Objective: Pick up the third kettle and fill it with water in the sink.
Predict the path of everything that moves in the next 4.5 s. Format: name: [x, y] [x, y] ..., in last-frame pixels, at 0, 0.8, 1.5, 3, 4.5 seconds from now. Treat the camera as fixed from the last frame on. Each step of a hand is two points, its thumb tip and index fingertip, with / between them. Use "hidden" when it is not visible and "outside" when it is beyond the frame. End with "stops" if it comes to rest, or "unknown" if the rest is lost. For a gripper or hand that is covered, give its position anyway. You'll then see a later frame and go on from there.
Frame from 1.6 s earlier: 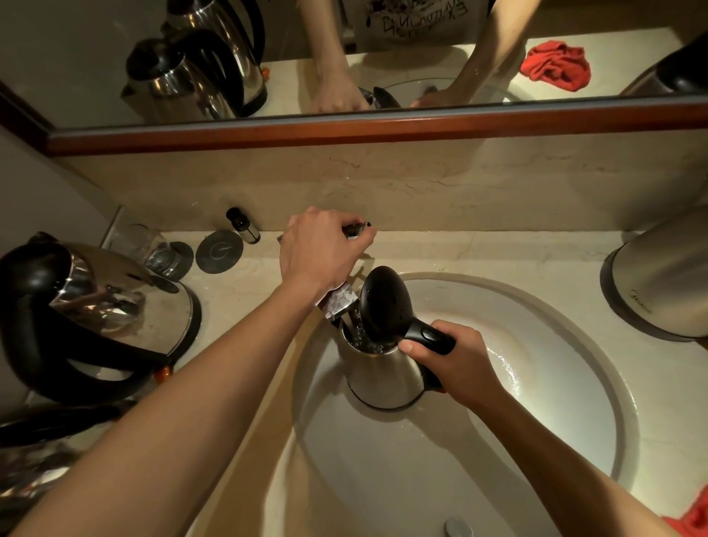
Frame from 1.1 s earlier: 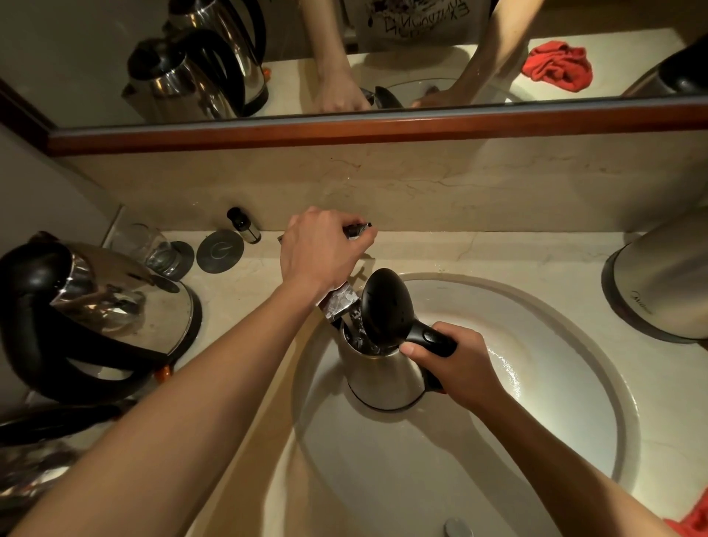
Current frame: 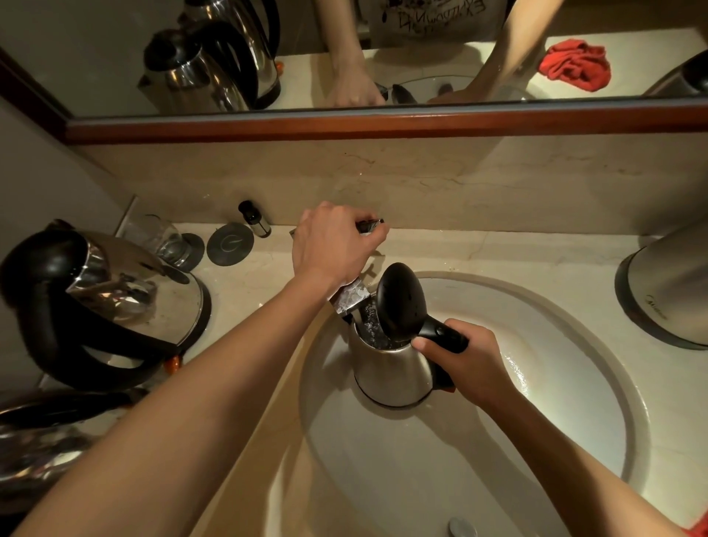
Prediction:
brushed steel kettle with black lid: [394, 354] [393, 353] [392, 352] [393, 352] [497, 362]
chrome faucet handle: [370, 225] [369, 226] [370, 226] [370, 226] [346, 236]
left hand: [386, 213]/[377, 211] [386, 213]/[376, 208] [386, 213]/[375, 208] [382, 215]/[376, 214] [497, 360]/[495, 259]
right hand: [415, 340]/[443, 357] [415, 339]/[437, 352] [415, 338]/[437, 351] [416, 339]/[439, 351] [526, 387]/[556, 397]

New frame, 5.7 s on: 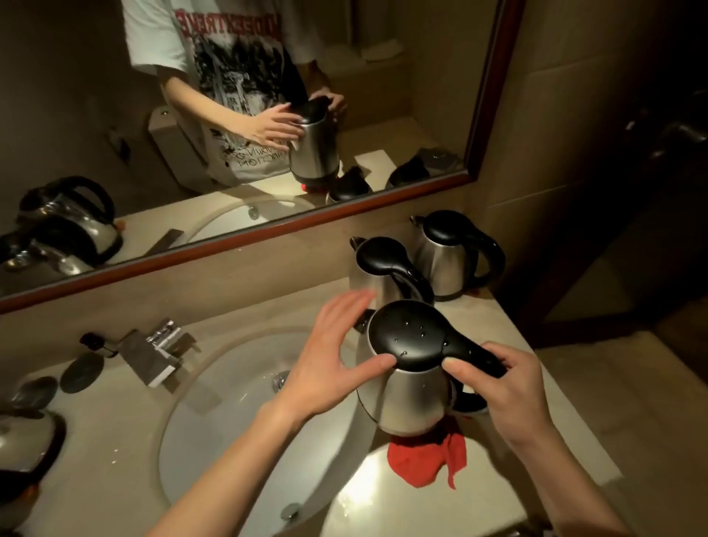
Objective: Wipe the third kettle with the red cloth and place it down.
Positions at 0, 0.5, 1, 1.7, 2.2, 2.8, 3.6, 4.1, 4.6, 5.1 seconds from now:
brushed steel kettle with black lid: [412, 365] [498, 368] [520, 383] [505, 344] [482, 320] [464, 294] [492, 318] [482, 319] [497, 328] [497, 317]
red cloth: [427, 456] [437, 437] [433, 437] [441, 338] [419, 337] [457, 288] [463, 311] [432, 418] [437, 433] [437, 433]
left hand: [395, 355]/[374, 290] [456, 458]/[436, 392] [440, 423]/[438, 423] [454, 330]/[443, 299] [403, 303]/[414, 289] [494, 291]/[484, 264] [472, 322]/[460, 281] [420, 377]/[423, 377] [496, 365]/[443, 310] [504, 345]/[465, 280]
right hand: [434, 363]/[466, 382] [543, 374]/[560, 388] [583, 390]/[597, 415] [563, 345]/[570, 371] [535, 318]/[556, 342] [502, 300]/[516, 327] [501, 318]/[507, 332] [530, 309]/[535, 329] [541, 318]/[559, 341] [524, 313]/[545, 339]

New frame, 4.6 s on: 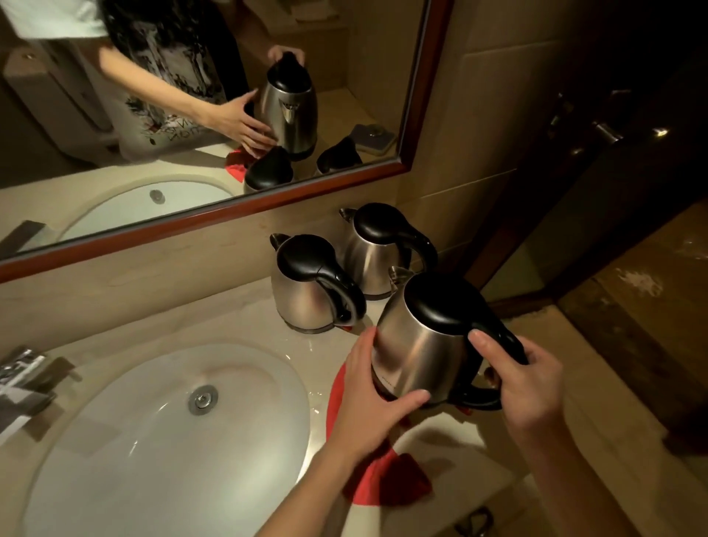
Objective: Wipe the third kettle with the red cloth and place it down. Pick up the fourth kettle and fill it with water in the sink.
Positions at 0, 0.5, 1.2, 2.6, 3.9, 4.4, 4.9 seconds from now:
brushed steel kettle with black lid: [431, 340] [430, 327] [419, 325] [389, 336] stops
polished steel kettle with orange switch: hidden hidden hidden hidden outside outside [25, 500]
left hand: [430, 390]/[376, 325] [438, 359]/[399, 289] [428, 351]/[399, 288] outside outside outside outside
right hand: [475, 337]/[492, 363] [458, 323]/[477, 350] [440, 326]/[458, 343] outside outside outside [73, 474]/[118, 488]

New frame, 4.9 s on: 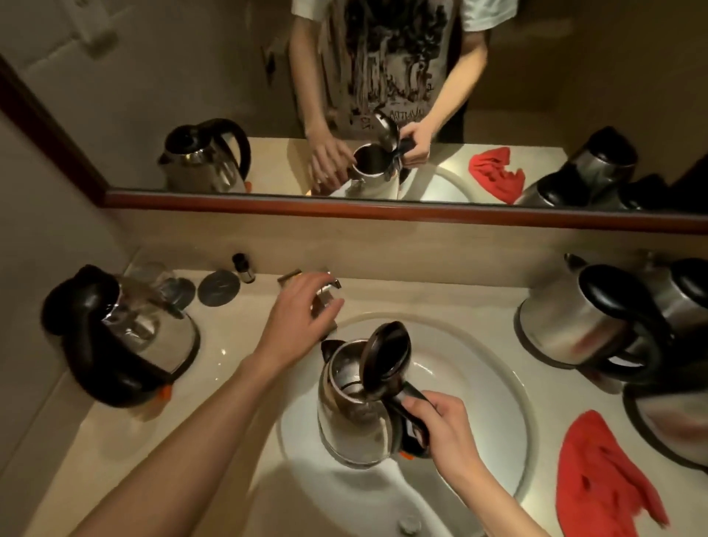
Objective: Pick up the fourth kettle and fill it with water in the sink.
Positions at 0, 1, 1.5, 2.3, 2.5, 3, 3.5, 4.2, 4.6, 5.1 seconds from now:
polished steel kettle with orange switch: [363, 401] [343, 368] stops
chrome faucet handle: [330, 287] [336, 273] stops
left hand: [341, 299]/[335, 282] [352, 265]/[341, 270] [351, 270]/[343, 263] [335, 294]/[330, 277] [334, 294]/[331, 269] [335, 293]/[337, 267] stops
right hand: [400, 399]/[417, 428] [375, 365]/[395, 385] [379, 364]/[397, 387] [373, 358]/[390, 373] [373, 356]/[391, 375] [379, 355]/[391, 382] [373, 358]/[388, 376] stops

